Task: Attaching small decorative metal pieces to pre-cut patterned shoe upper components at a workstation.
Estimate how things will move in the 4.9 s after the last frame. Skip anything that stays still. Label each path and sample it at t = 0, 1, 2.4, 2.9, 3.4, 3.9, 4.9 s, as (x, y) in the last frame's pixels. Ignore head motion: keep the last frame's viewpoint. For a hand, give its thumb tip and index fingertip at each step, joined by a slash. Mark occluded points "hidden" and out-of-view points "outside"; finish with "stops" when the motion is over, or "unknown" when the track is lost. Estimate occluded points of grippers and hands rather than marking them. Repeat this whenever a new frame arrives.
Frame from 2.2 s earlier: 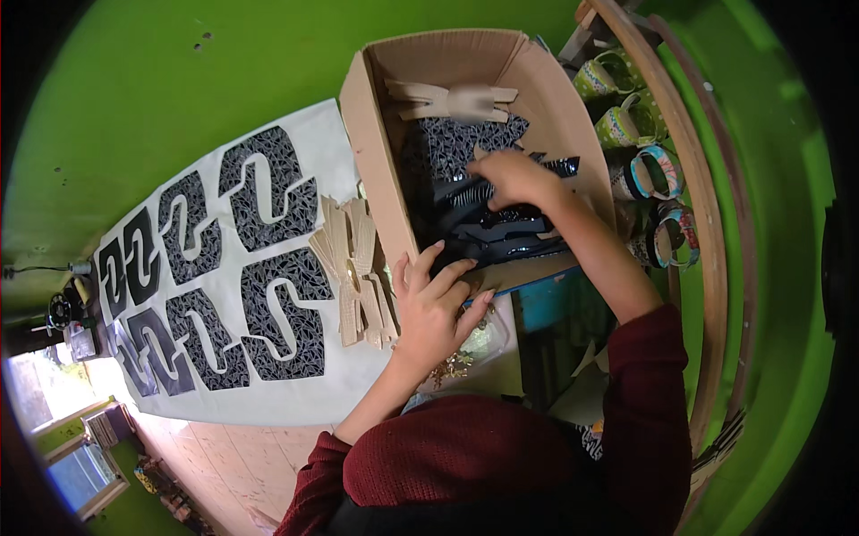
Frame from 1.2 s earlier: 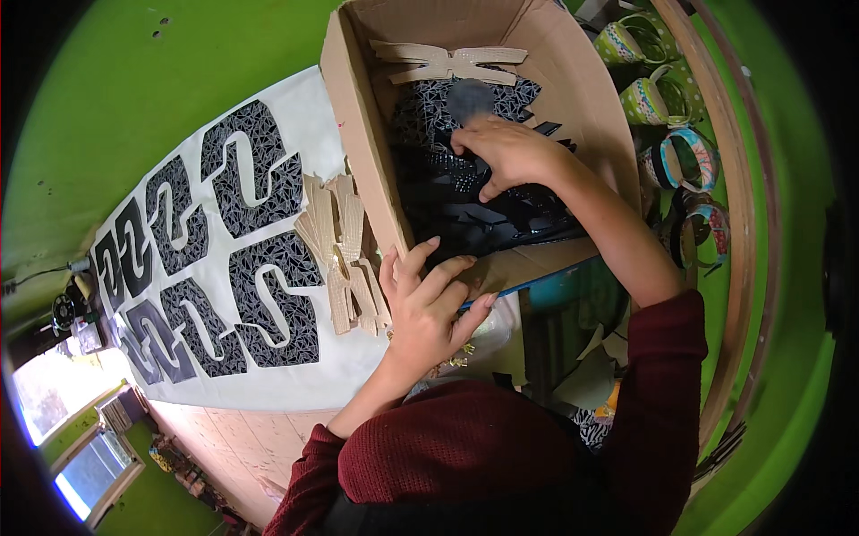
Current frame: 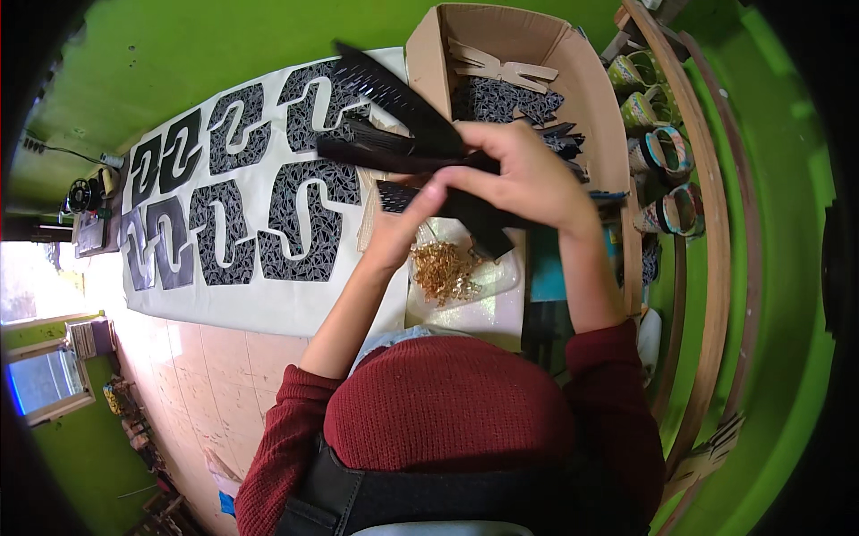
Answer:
black rhinestone X-shaped shoe upper: (423, 158) (331, 346) (367, 323) (358, 344) (363, 352) stops
black X-shaped shoe upper: (432, 150) (370, 311) (536, 127) stops
tangled bunch of gold ornaments: (442, 271) (442, 271) (448, 258) (466, 250) (457, 259) (465, 254) (478, 256)
left hand: (436, 188)/(437, 160) (325, 298)/(334, 290) (386, 291)/(348, 275) (378, 300)/(339, 275) (441, 276)/(435, 246) (452, 251)/(445, 243) (444, 269)/(454, 255)
right hand: (443, 176)/(439, 155) (385, 304)/(384, 296) (458, 270)/(460, 241) (498, 252)/(493, 222) (482, 259)/(482, 239) (495, 244)/(489, 240) (529, 237)/(527, 227)

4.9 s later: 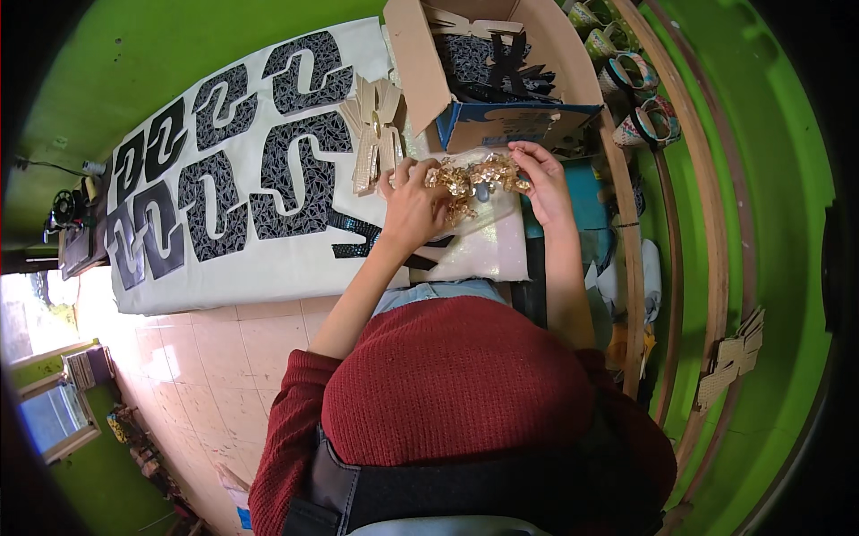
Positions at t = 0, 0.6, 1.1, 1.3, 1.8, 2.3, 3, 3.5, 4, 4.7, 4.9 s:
black rhinestone X-shaped shoe upper: (376, 240) (376, 240) (376, 240) (376, 240) (376, 240) (376, 240) (378, 245) (342, 263) (329, 272) stops
tangled bunch of gold ornaments: (470, 182) (451, 189) (450, 191) (455, 187) (458, 193) (446, 193) stops
small gold chain ornament: hidden hidden hidden (494, 160) (499, 174) (395, 234) (391, 278) (381, 261) (368, 263) stops
left hand: (439, 199)/(447, 183) (433, 174)/(440, 175) (466, 193)/(453, 167) (465, 197)/(452, 172) (473, 187)/(470, 161) (384, 234)/(387, 231) (372, 270)/(359, 251) (361, 281)/(350, 262) (352, 273)/(347, 260) (360, 273)/(359, 258) (363, 269)/(359, 258)
right hand: (516, 154)/(512, 146) (472, 181)/(467, 158) (480, 173)/(479, 165) (502, 157)/(497, 159) (509, 177)/(502, 173) (411, 237)/(403, 233) (403, 282)/(401, 279) (392, 260)/(391, 260) (383, 258)/(385, 255) (389, 257)/(395, 252) (390, 255)/(392, 251)

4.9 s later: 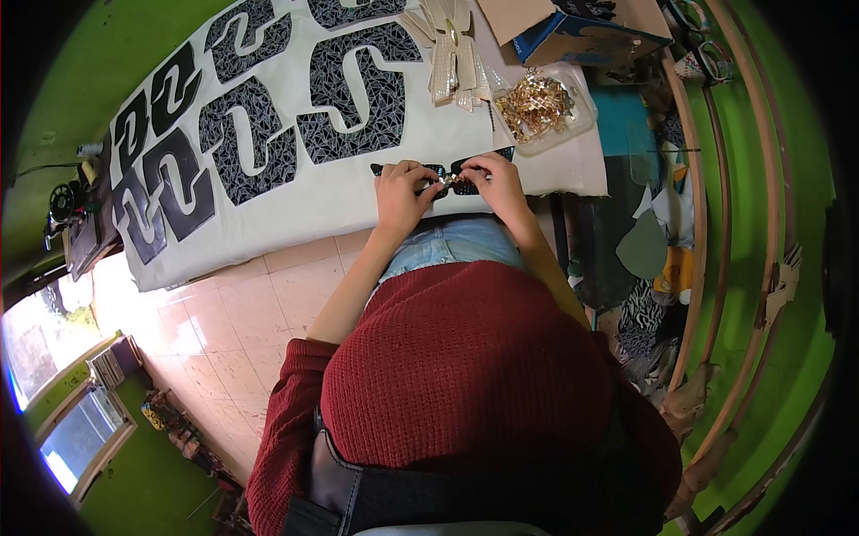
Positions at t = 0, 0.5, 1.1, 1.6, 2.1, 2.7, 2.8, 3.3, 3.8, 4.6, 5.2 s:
right hand: (466, 172)/(466, 168) (466, 183)/(465, 172) (464, 184)/(465, 173) (461, 183)/(464, 173) (456, 179)/(471, 173) (457, 184)/(464, 184) (457, 182)/(467, 181) (456, 181)/(476, 176) (455, 181)/(474, 173) (457, 185)/(456, 162) (454, 189)/(455, 175)

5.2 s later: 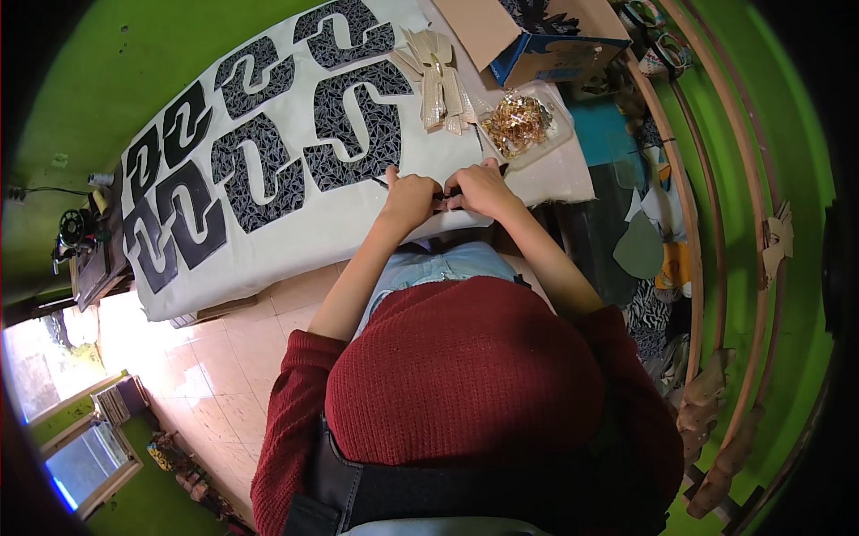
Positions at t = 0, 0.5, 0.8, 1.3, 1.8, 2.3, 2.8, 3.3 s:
black rhinestone X-shaped shoe upper: (442, 200) (440, 206) (420, 202) (381, 208) (383, 205) (377, 198) (384, 199) (384, 199)
small gold chain ornament: (441, 203) (438, 206) (421, 202) (380, 207) (383, 204) stops
left hand: (441, 210)/(434, 202) (434, 214)/(429, 201) (408, 215)/(403, 195) (363, 204)/(351, 202) (352, 210)/(331, 199) (410, 176)/(410, 160) (540, 82)/(551, 62) (543, 74)/(541, 44)
right hand: (451, 209)/(451, 197) (450, 215)/(448, 197) (448, 189)/(444, 179) (421, 186)/(423, 178) (434, 180)/(435, 173) (535, 136)/(532, 131) (555, 25)/(546, 21) (534, 50)/(538, 32)

